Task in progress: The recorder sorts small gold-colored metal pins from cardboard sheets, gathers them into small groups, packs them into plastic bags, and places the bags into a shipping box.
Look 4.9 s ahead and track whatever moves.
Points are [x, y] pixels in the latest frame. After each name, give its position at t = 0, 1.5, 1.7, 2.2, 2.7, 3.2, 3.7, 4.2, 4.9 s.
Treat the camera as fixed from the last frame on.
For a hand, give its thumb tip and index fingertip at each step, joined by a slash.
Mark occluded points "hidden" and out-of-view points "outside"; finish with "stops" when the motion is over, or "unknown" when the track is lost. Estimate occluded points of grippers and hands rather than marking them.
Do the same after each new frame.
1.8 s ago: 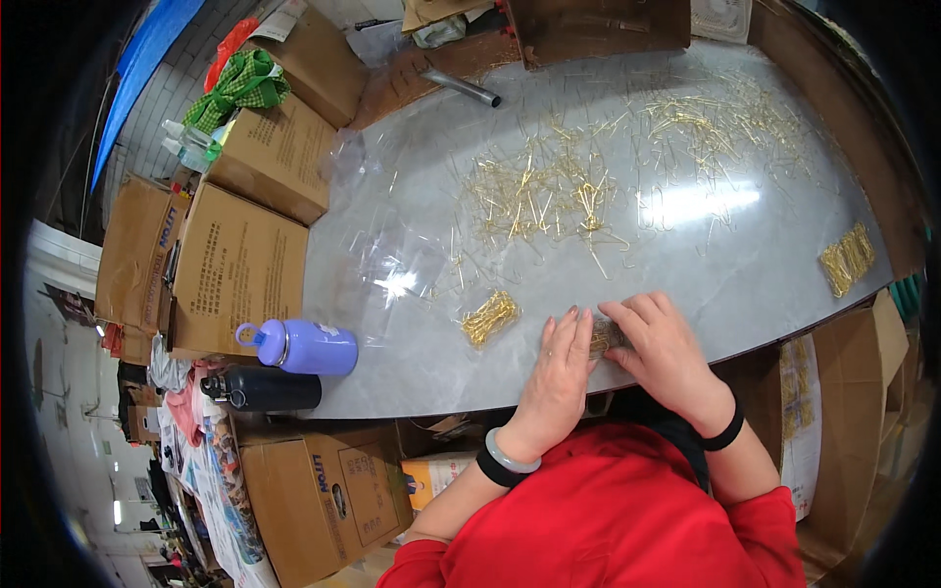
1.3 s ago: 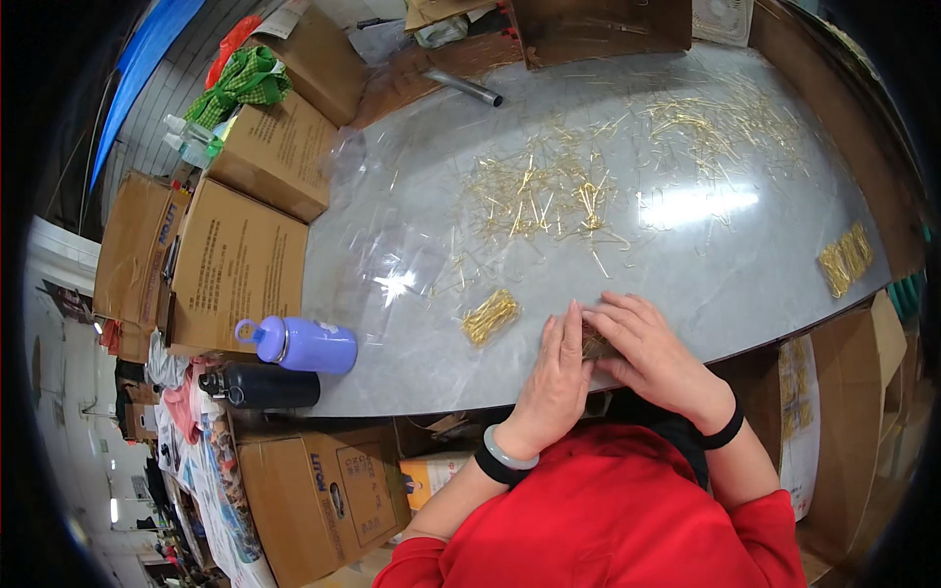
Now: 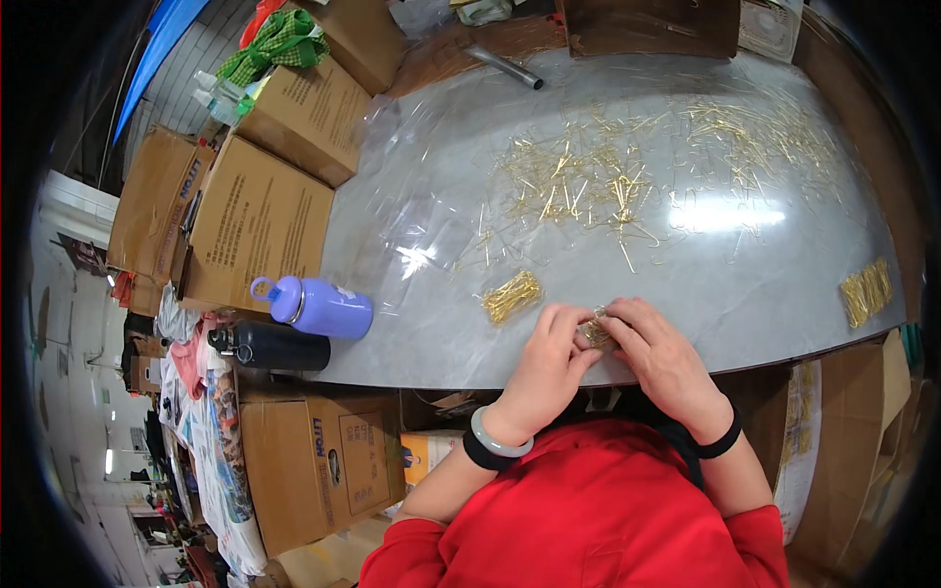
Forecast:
clear plastic tray of gold pins: [512, 297] [512, 297] [512, 297] [522, 295] [589, 313] [578, 425] [581, 417] [575, 349] [601, 347]
small bunch of gold pins: [595, 332] hidden hidden [595, 341] [608, 339] [606, 335] [578, 415] hidden hidden
left hand: [596, 355]/[591, 320] [601, 358]/[608, 301] [598, 358]/[600, 301] [492, 311]/[491, 321] [557, 329]/[571, 331] [545, 425]/[551, 432] [562, 417]/[567, 424] [551, 351]/[545, 348] [585, 367]/[580, 313]
right hand: [623, 354]/[608, 317] [624, 358]/[614, 322] [619, 357]/[611, 328] [625, 353]/[614, 329] [625, 349]/[620, 324] [629, 357]/[621, 325] [605, 430]/[584, 403] [604, 361]/[583, 330] [611, 380]/[623, 327]

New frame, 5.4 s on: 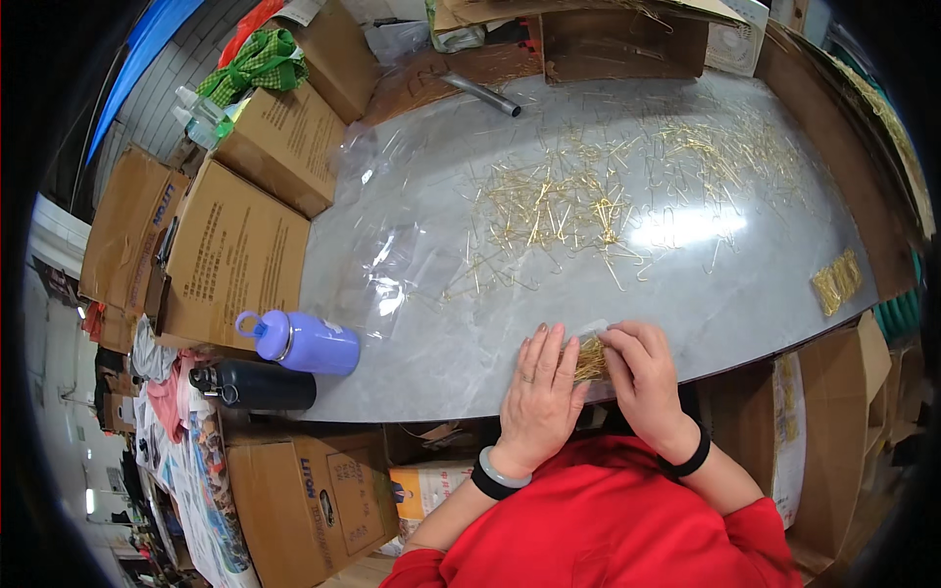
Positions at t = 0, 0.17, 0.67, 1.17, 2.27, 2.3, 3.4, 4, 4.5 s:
clear plastic tray of gold pins: [591, 357] [593, 357] [594, 357] [586, 361] [599, 350] [598, 352] [590, 350] [788, 307] [795, 309]
left hand: [580, 383]/[574, 336] [579, 382]/[576, 338] [581, 382]/[575, 339] [581, 384]/[569, 337] [555, 391]/[539, 333] [566, 388]/[544, 332] [590, 380]/[582, 329] [595, 390]/[573, 333] [588, 384]/[566, 332]
right hand: [613, 356]/[609, 329] [605, 375]/[608, 335] [597, 375]/[600, 325] [580, 394]/[588, 325] [597, 376]/[606, 319] [597, 376]/[604, 317] [610, 332]/[606, 299] [812, 324]/[825, 315] [821, 320]/[812, 324]

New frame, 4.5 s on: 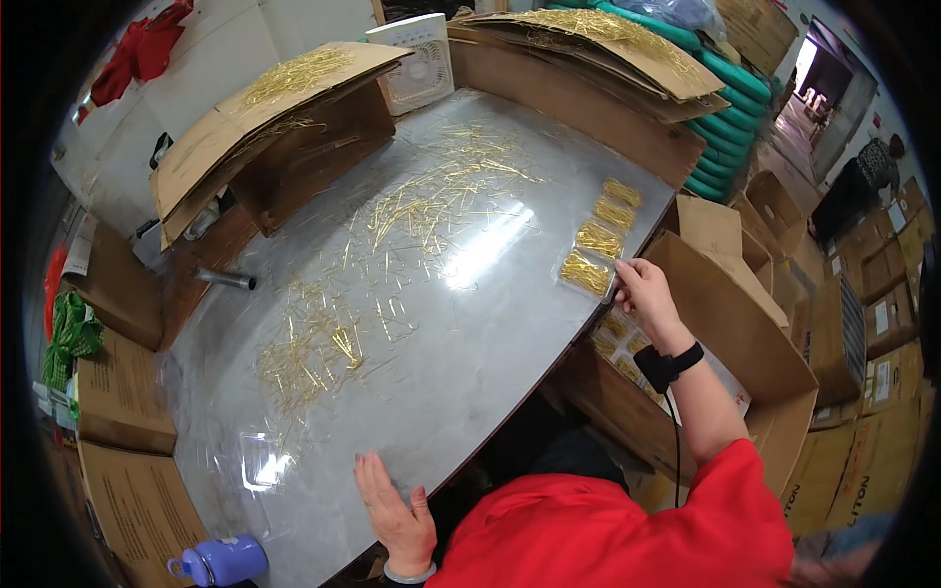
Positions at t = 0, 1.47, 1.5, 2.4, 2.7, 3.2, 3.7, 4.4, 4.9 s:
clear plastic tray of gold pins: [585, 273] [593, 276] [592, 275] [575, 282] [576, 283] [576, 288] [576, 288] stops
right hand: [617, 263]/[612, 272] [618, 252]/[619, 272] [619, 252]/[619, 272] [605, 282]/[608, 291] [613, 271]/[616, 285] [615, 267]/[616, 290] [617, 266]/[617, 292] [618, 267]/[613, 284] [600, 272]/[600, 288]

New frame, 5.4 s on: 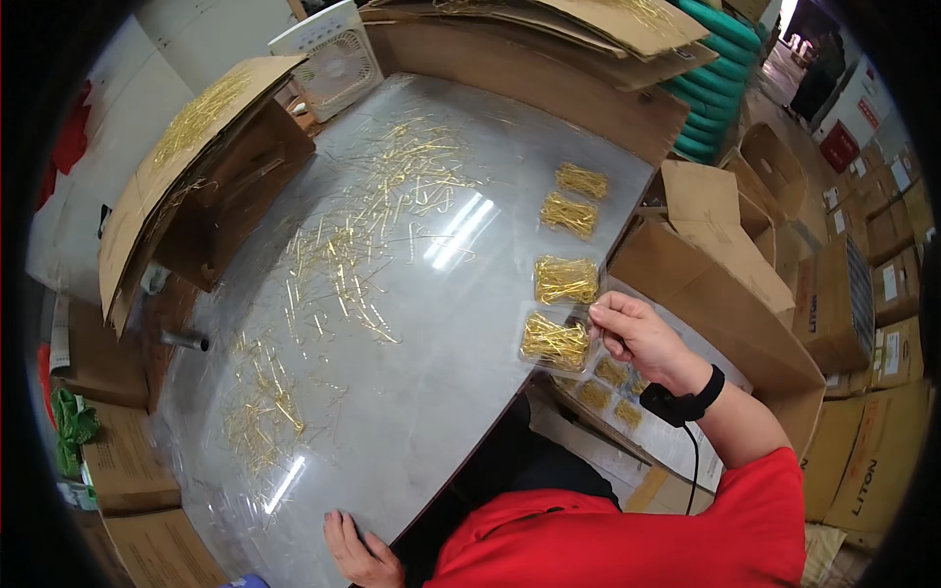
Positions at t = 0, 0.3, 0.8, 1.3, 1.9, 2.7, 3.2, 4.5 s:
clear plastic tray of gold pins: [554, 341] [634, 354] [677, 409] [652, 441] stops
clear plastic tray of gold pins: [566, 279] [646, 298] [689, 381] [667, 416] [663, 411] stops
left hand: [369, 530]/[346, 515] [353, 534]/[333, 514] [341, 532]/[320, 510] stops
right hand: [594, 306]/[594, 320] [665, 329]/[663, 340] [696, 401]/[695, 408] [668, 435]/[666, 442] [671, 426]/[662, 429] [659, 449]/[664, 442] [672, 410]/[673, 403] [668, 402]/[667, 396]

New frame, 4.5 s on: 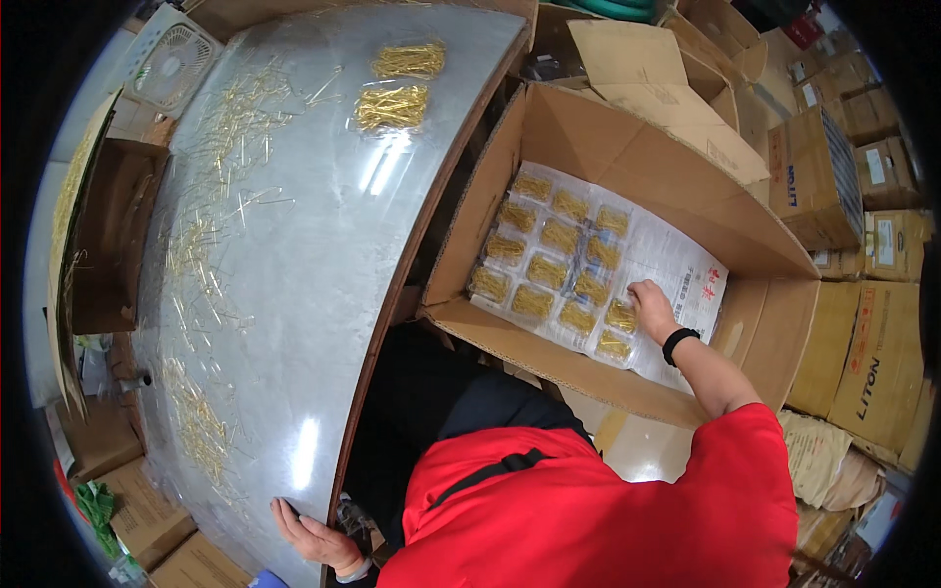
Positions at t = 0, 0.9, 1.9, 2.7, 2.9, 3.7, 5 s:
clear plastic tray of gold pins: [391, 106] [414, 108] [653, 261] [633, 286] [633, 284] [635, 284] hidden
clear plastic tray of gold pins: [409, 60] [417, 59] [665, 222] [646, 257] [645, 254] [647, 252] hidden
left hand: [300, 518]/[278, 502] [317, 511]/[294, 496] [304, 514]/[284, 498] [299, 516]/[280, 500] [301, 516]/[280, 500] [301, 516]/[281, 500] [335, 494]/[299, 487]
right hand: [632, 298]/[630, 292] [454, 71]/[460, 85] [679, 247]/[679, 254] [652, 277]/[654, 284] [651, 273]/[653, 279] [633, 333]/[630, 343] [295, 441]/[253, 413]

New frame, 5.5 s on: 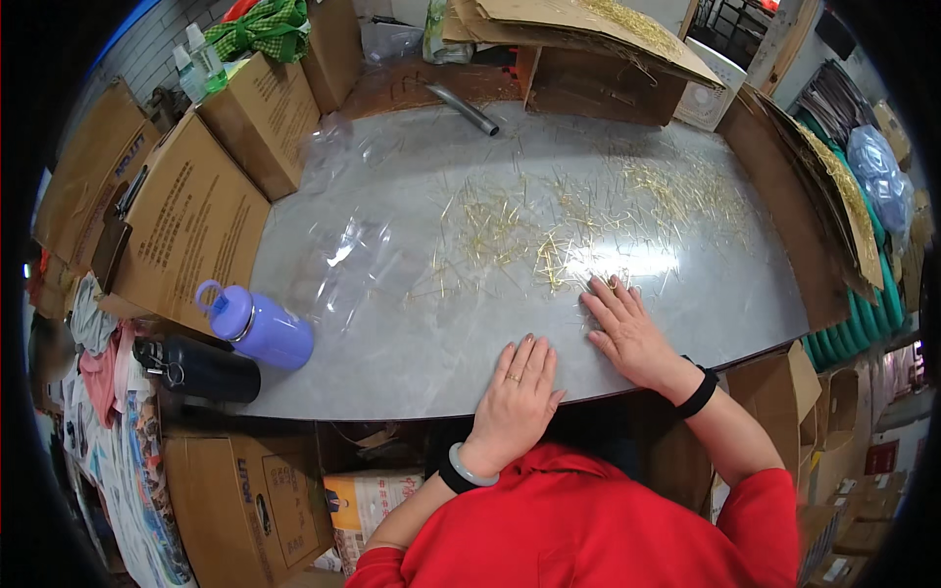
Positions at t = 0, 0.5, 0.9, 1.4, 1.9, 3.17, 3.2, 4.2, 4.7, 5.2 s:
loose cluster of gold pins: [576, 275] [592, 317] [542, 323] [576, 336] [572, 340] [551, 352] stops
right hand: [587, 343]/[585, 300] [576, 355]/[622, 306] [598, 355]/[566, 343] [624, 368]/[628, 325] [589, 378]/[599, 362] [545, 275]/[527, 260] [546, 279]/[527, 266] [541, 292]/[524, 280] [551, 315]/[535, 285] [560, 308]/[534, 289]

